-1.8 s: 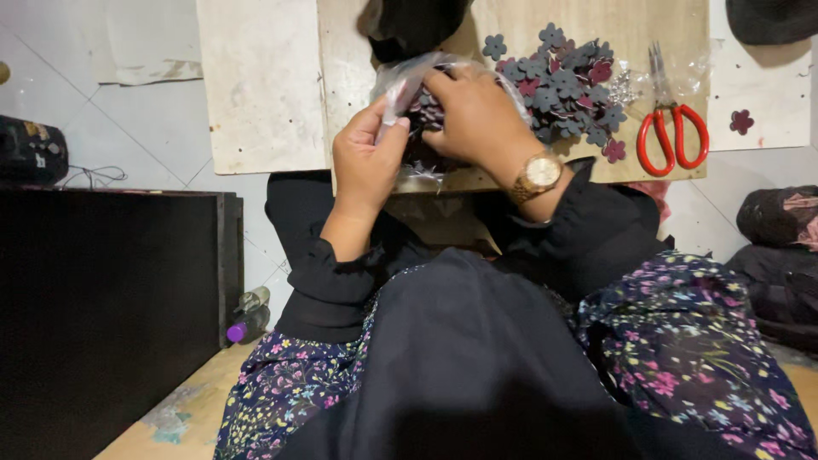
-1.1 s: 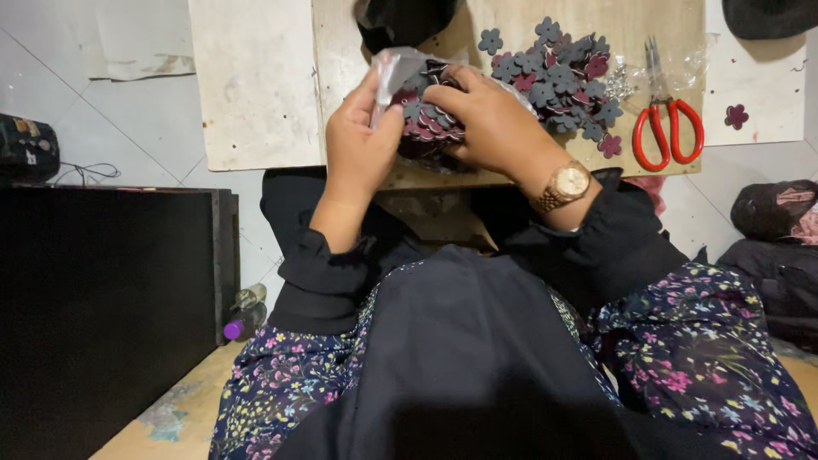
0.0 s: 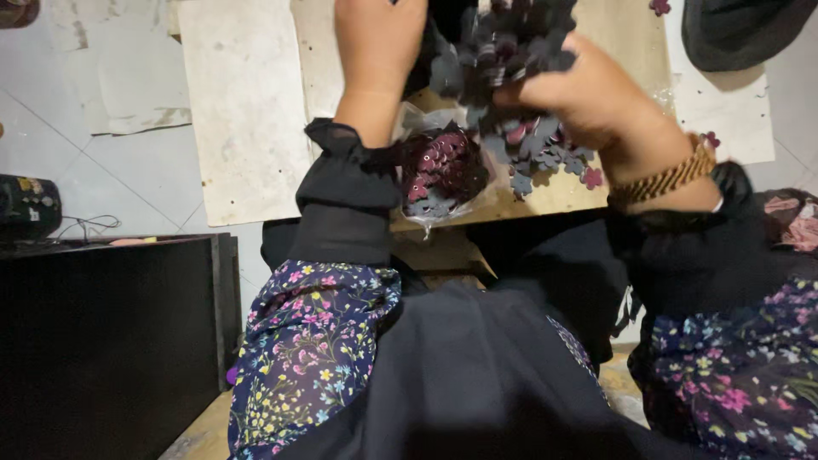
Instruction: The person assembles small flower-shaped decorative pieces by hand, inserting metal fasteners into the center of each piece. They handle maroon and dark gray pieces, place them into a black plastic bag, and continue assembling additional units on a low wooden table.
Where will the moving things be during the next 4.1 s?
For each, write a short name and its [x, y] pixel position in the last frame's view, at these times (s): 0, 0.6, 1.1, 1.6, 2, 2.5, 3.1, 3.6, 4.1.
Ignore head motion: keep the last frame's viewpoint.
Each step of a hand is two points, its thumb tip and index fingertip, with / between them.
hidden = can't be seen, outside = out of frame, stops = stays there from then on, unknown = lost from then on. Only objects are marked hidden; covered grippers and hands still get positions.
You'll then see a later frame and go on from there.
clear plastic bag: [442, 169] [442, 169] [442, 169] [442, 169] [440, 161] [424, 166] [412, 182] [435, 182] [420, 174]
black plastic bag: [437, 45] [384, 39] [399, 30] [331, 66] [342, 81] [337, 90] [360, 76] [338, 87] [352, 95]
handful of gray and maroon flower pieces: [505, 57] [408, 15] hidden hidden hidden hidden hidden hidden hidden
left hand: outside [374, 63]/[344, 19] [378, 69]/[347, 25] [284, 42]/[239, 0] [388, 145]/[305, 88] [358, 156]/[280, 106] [394, 154]/[343, 112] [333, 151]/[288, 117] [424, 211]/[377, 151]
right hand: [508, 96]/[488, 69] outside [392, 42]/outside unknown

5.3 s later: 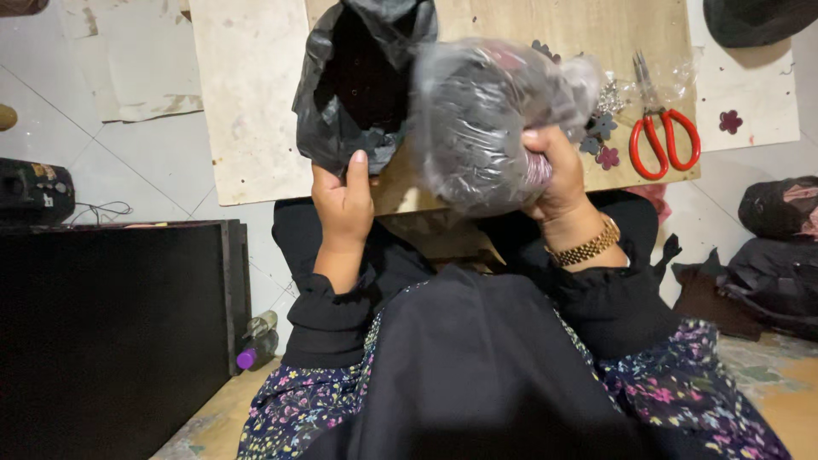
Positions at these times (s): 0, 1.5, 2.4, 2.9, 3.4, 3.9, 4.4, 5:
clear plastic bag: [492, 125] [346, 96] [360, 107] [334, 76] [339, 79] [346, 70] [344, 78] [367, 98]
black plastic bag: [358, 83] [363, 64] [366, 67] [369, 69] [368, 39] [366, 57] [383, 81] [403, 96]
left hand: [357, 156]/[339, 129] [358, 133]/[323, 105] [320, 84]/[301, 60] [362, 91]/[299, 80] [335, 78]/[292, 65] [340, 84]/[305, 75] [349, 120]/[326, 102] [344, 130]/[338, 109]
right hand: [527, 133]/[497, 125] [387, 98]/[377, 87] unknown

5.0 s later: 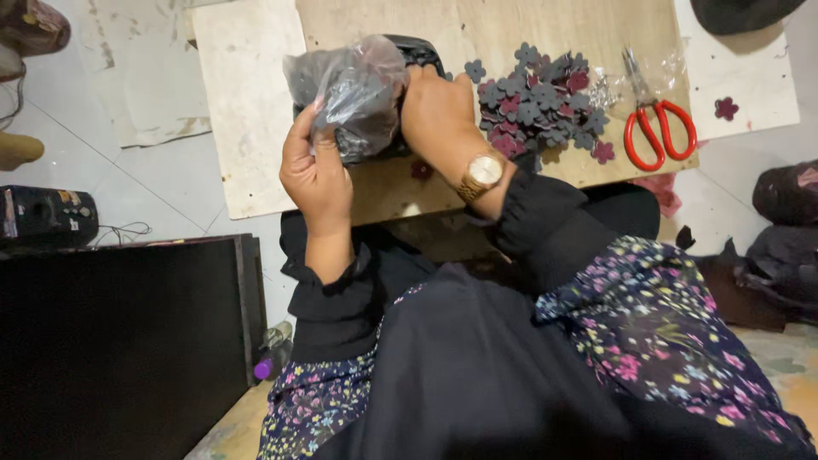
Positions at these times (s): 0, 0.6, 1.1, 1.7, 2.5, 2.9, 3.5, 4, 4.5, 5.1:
clear plastic bag: [350, 95] [362, 88] [359, 64] [364, 95] [378, 54] [356, 67] [355, 63] [318, 68] [315, 66] [325, 86]
black plastic bag: [383, 89] [363, 126] [368, 116] [373, 143] [364, 118] [368, 135] [365, 130] [365, 130] [367, 136] [364, 141]
left hand: [324, 125]/[316, 104] [367, 112]/[363, 85] [331, 133]/[302, 100] [328, 118]/[320, 105] [312, 77]/[237, 32] [314, 90]/[310, 82] [333, 123]/[276, 44] [302, 87]/[306, 78] [351, 122]/[329, 89] [382, 127]/[363, 99]
right hand: [415, 97]/[417, 87] [395, 110]/[392, 32] [399, 43]/[385, 23] [410, 89]/[395, 53] [404, 45]/[394, 34] [366, 51]/[366, 32] [370, 34]/[366, 30] [393, 113]/[376, 42] [362, 60]/[367, 55] [349, 46]/[330, 51]

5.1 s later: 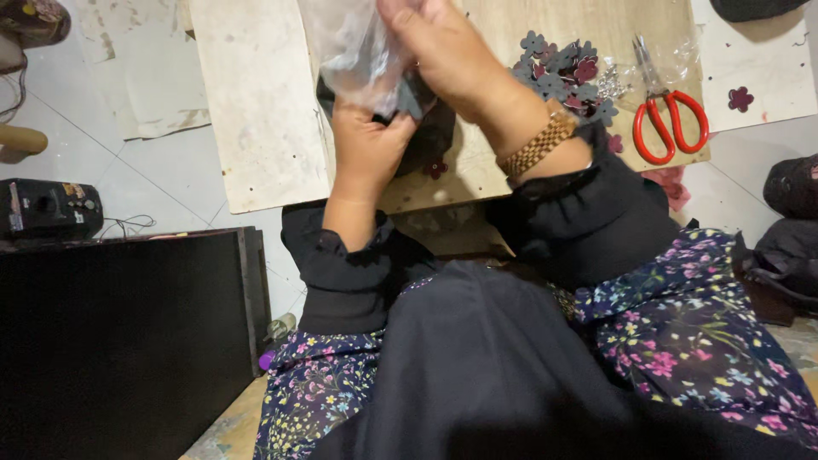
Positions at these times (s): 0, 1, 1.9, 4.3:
clear plastic bag: [358, 51] [460, 62] [123, 77] [260, 148]
black plastic bag: [396, 118] [345, 99] [353, 99] [328, 77]
left hand: [418, 100]/[398, 68] [427, 148]/[422, 105] [95, 136]/[74, 115] [305, 86]/[237, 81]
right hand: [387, 3]/[364, 10] [499, 65]/[479, 114] [456, 176]/[458, 170] [440, 87]/[432, 70]

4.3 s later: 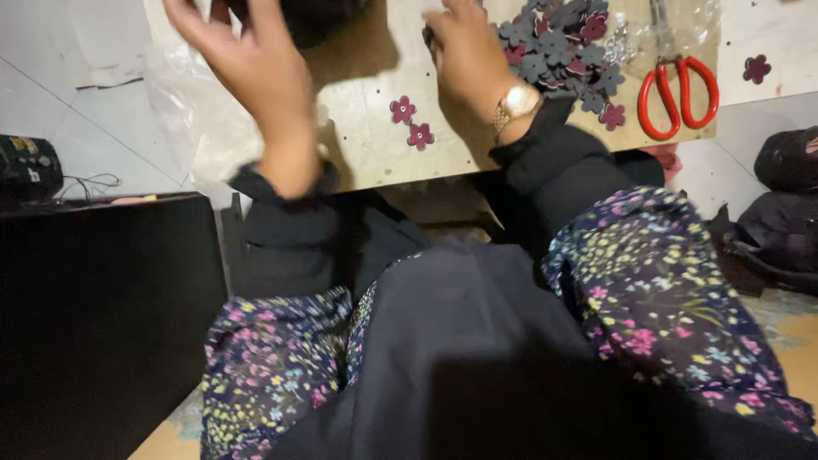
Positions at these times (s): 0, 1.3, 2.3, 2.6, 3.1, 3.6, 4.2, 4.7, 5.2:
maroon flower piece: [403, 110] [403, 110] [373, 79] [380, 80] [386, 86] stops
dark gray flower piece: [429, 36] [440, 55] hidden hidden [439, 76] [439, 76] [439, 76] [439, 76] hidden
left hand: [278, 26]/[193, 17] [394, 107]/[393, 88] [365, 90]/[363, 87] [374, 92]/[364, 75] [387, 100]/[392, 91] [381, 92]/[384, 88] [378, 99]/[381, 96] [377, 96]/[378, 92] [377, 95]/[384, 89]
right hand: [438, 32]/[429, 12] [436, 63]/[440, 41] [401, 79]/[399, 70] [412, 79]/[410, 71] [394, 93]/[397, 80] [394, 108]/[391, 84] [393, 101]/[399, 77] [393, 104]/[394, 85] [395, 100]/[395, 89]

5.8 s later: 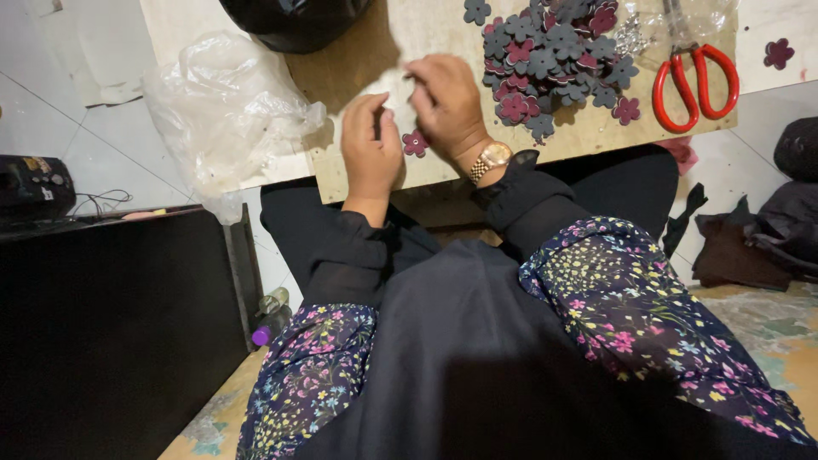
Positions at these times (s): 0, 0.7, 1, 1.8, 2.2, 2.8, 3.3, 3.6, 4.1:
clear plastic bag: [230, 118] [230, 118] [230, 118] [230, 118] [224, 163] [234, 117] [238, 117] stops
red-handled scissors: [689, 61] [689, 61] [689, 61] [689, 61] [689, 61] [689, 61] [698, 45] [697, 41] outside
maroon flower piece: [403, 90] [425, 82] [423, 84] hidden hidden hidden hidden hidden hidden
maroon flower piece: [414, 143] [396, 120] [377, 115] [384, 125] [379, 111] hidden hidden hidden hidden
left hand: [386, 115]/[384, 98] [402, 127]/[393, 123] [385, 121]/[381, 115] [390, 129]/[392, 118] [327, 123]/[285, 102] [333, 109]/[310, 74] [312, 121]/[299, 101] [320, 134]/[279, 112] [319, 126]/[227, 117]
right hand: [424, 84]/[418, 69] [433, 81]/[431, 72] [427, 90]/[424, 80] [408, 144]/[407, 132] [405, 124]/[405, 115] unknown

